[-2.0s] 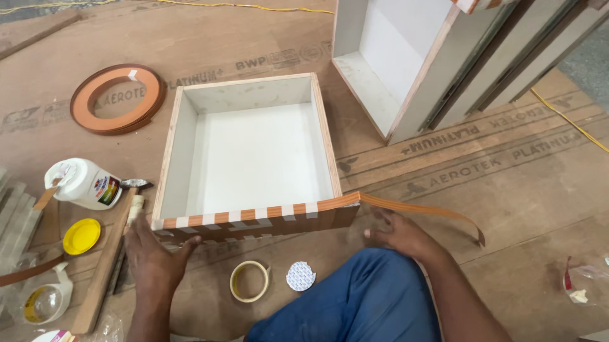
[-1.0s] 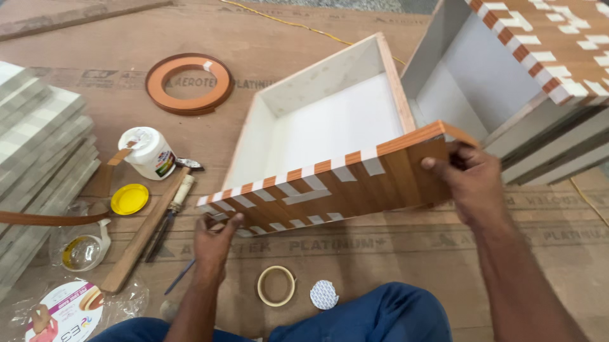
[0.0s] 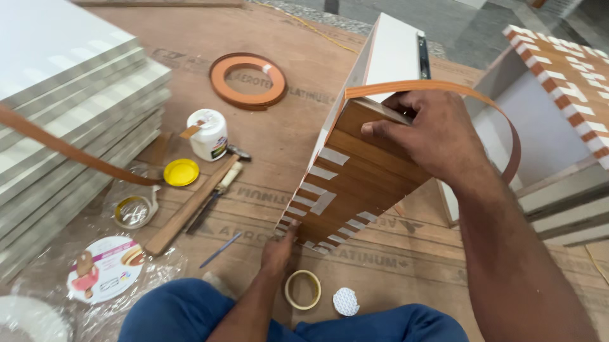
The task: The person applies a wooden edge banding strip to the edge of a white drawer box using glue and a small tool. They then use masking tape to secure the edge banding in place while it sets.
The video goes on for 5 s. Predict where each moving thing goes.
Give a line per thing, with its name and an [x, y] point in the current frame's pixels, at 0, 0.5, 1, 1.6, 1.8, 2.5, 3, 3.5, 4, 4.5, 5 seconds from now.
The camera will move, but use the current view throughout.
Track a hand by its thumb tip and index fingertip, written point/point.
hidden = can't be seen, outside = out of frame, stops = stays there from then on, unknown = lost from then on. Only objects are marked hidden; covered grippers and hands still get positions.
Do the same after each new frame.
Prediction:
white drawer box with wood-grain front: [366, 143] [361, 124] [376, 124] [376, 124] [376, 124] [376, 124] [376, 124] [376, 124] [376, 128] [371, 130] [383, 131]
wood-grain edge banding strip: [447, 86] [418, 93] [464, 63] [434, 20] [417, 72] [418, 75] [400, 109] [400, 109] [400, 109] [400, 109] [466, 36]
small flat glue spreader: [191, 131] [191, 131] [196, 131] [209, 106] [206, 110] [207, 117] [202, 115] [195, 120] [189, 125] [188, 126] [311, 126]
left hand: [296, 223]/[286, 242] [234, 159]/[230, 164] [196, 132]/[191, 139] [197, 105]/[191, 106] [196, 106]/[190, 107] [193, 114]/[191, 116] [194, 111]/[191, 110] [208, 122]/[204, 117] [177, 123]/[176, 126] [177, 129]/[178, 127] [282, 149]/[288, 154]
right hand: [368, 131]/[387, 114] [378, 138]/[402, 115] [508, 89]/[511, 58] [440, 79]/[453, 25] [416, 114]/[420, 51] [408, 174]/[419, 98] [452, 193]/[459, 140] [473, 157]/[458, 142] [432, 180]/[436, 153] [406, 179]/[402, 165] [476, 64]/[477, 29]

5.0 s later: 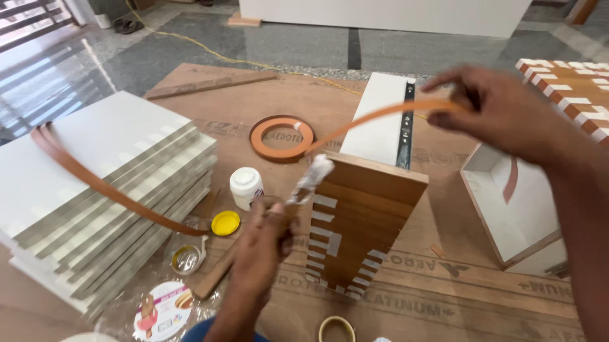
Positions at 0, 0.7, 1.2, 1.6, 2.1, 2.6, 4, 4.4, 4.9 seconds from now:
wood-grain edge banding strip: [419, 105] [381, 72] [377, 75] [377, 80] [395, 78] [398, 82] [416, 88] [398, 84] [385, 72]
small flat glue spreader: [304, 188] [318, 173] [347, 185] [334, 171] [372, 191] [374, 175] [419, 196] [421, 183] [333, 160]
left hand: [280, 210]/[286, 213] [317, 210]/[311, 181] [333, 224]/[335, 187] [326, 192]/[319, 176] [369, 229]/[360, 198] [375, 194]/[362, 186] [414, 237]/[404, 203] [410, 211]/[402, 192] [332, 188]/[321, 162]
right hand: [434, 126]/[433, 97] [387, 83]/[385, 59] [387, 85]/[382, 59] [393, 88]/[383, 66] [408, 92]/[393, 63] [415, 97]/[398, 67] [433, 100]/[416, 77] [418, 96]/[400, 69] [396, 84]/[382, 59]

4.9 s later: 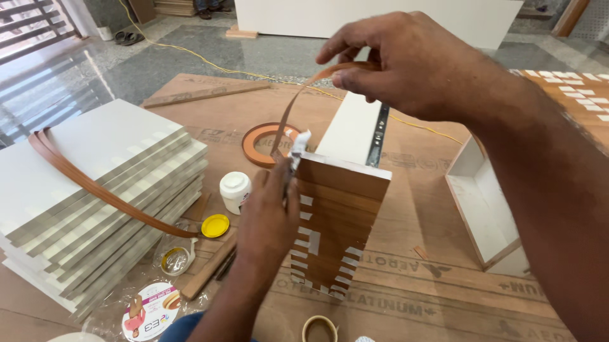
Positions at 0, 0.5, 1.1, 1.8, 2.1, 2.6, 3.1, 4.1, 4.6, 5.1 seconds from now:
wood-grain edge banding strip: [328, 71] [326, 70] [317, 72] [299, 67] [354, 60] [425, 57] [391, 67] [337, 99] [342, 100] [384, 94]
small flat glue spreader: [296, 155] [290, 156] [283, 154] [276, 178] [270, 190] [257, 192] [274, 165] [339, 185] [319, 159] [374, 188]
left hand: [294, 181]/[286, 157] [281, 181]/[281, 158] [275, 178]/[276, 157] [278, 202]/[275, 186] [272, 208]/[271, 188] [252, 204]/[262, 190] [267, 194]/[277, 177] [321, 213]/[326, 189] [315, 178]/[311, 169] [361, 220]/[361, 193]
right hand: [336, 81]/[326, 59] [335, 80]/[329, 62] [331, 79]/[328, 63] [314, 65]/[317, 54] [380, 57]/[377, 40] [455, 33]/[451, 19] [421, 60]/[416, 38] [347, 109]/[341, 95] [349, 114]/[341, 100] [387, 115]/[365, 90]

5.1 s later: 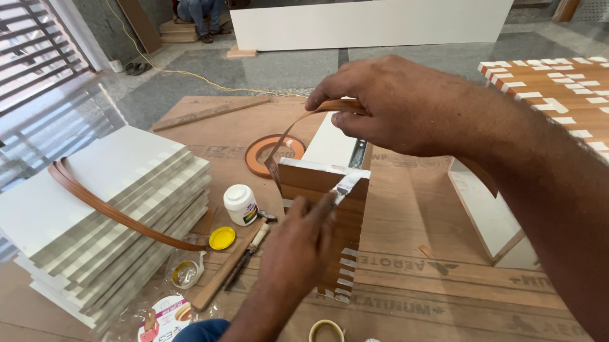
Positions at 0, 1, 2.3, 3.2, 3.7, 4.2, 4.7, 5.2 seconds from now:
wood-grain edge banding strip: [328, 105] [380, 133] [386, 141] [399, 147] [388, 145] [395, 148] [401, 151] [421, 147]
small flat glue spreader: [344, 188] [371, 178] [352, 208] [337, 207] [359, 194] [365, 191] [362, 181] [369, 182]
left hand: [332, 218]/[334, 194] [335, 220]/[361, 184] [344, 237]/[333, 221] [322, 228]/[318, 215] [335, 217]/[338, 206] [332, 225]/[348, 200] [355, 205]/[341, 196] [366, 203]/[352, 191]
right hand: [331, 123]/[314, 103] [392, 147]/[359, 121] [401, 158]/[371, 130] [409, 165]/[383, 137] [401, 163]/[380, 137] [403, 169]/[384, 136] [409, 167]/[392, 134] [433, 166]/[407, 134]

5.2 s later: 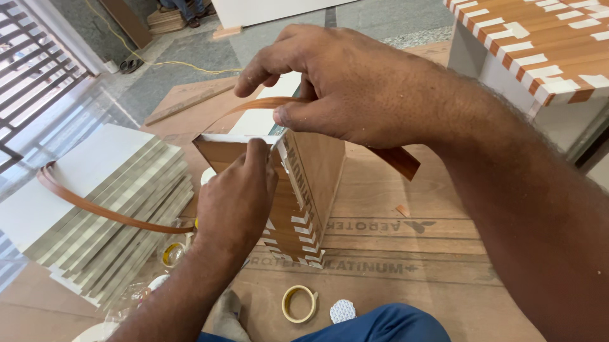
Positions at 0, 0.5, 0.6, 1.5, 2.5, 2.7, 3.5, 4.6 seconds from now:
wood-grain edge banding strip: [266, 103] [273, 108] [266, 110] [268, 117] [278, 123] [277, 123] [273, 119] [288, 134]
small flat glue spreader: [273, 146] [269, 142] [283, 155] [287, 169] [270, 172] [272, 176] [282, 174] [278, 192]
left hand: [273, 169]/[257, 158] [264, 163]/[252, 158] [276, 180]/[266, 170] [273, 191]/[267, 185] [256, 205]/[269, 177] [250, 222]/[263, 190] [270, 210]/[274, 186] [264, 215]/[260, 200]
right hand: [281, 121]/[252, 90] [280, 130]/[257, 96] [275, 130]/[252, 98] [268, 140]/[252, 113] [273, 148]/[263, 121] [272, 147]/[261, 121] [271, 144]/[257, 120] [286, 156]/[275, 134]

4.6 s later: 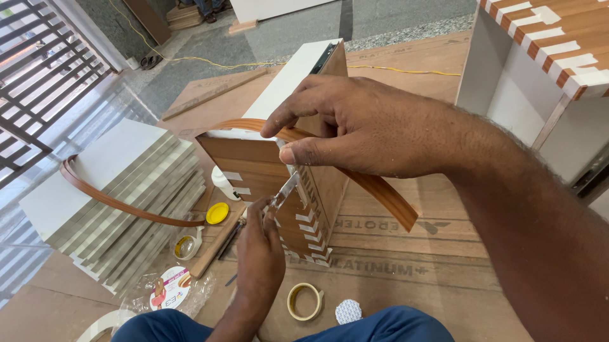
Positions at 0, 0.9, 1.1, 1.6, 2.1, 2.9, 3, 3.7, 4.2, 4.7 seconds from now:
wood-grain edge banding strip: [290, 134] [309, 144] [307, 141] [305, 142] [304, 146] [279, 118] [267, 99] [332, 91] [324, 87] [272, 107]
small flat glue spreader: [285, 191] [293, 181] [284, 173] [285, 174] [292, 182] [181, 183] [176, 178] [218, 169] [200, 185] [265, 229]
left hand: [270, 214]/[267, 199] [274, 220]/[278, 194] [265, 215]/[273, 188] [271, 218]/[277, 189] [284, 216]/[283, 195] [156, 205]/[164, 193] [160, 188]/[164, 178] [210, 166]/[214, 168] [189, 188]/[193, 189] [246, 258]/[250, 238]
right hand: [287, 158]/[278, 133] [310, 171]/[288, 135] [313, 168]/[290, 138] [306, 166]/[288, 138] [310, 171]/[287, 138] [320, 150]/[300, 126] [313, 134]/[297, 109] [401, 112]/[392, 94] [393, 107]/[385, 85] [303, 137]/[297, 109]

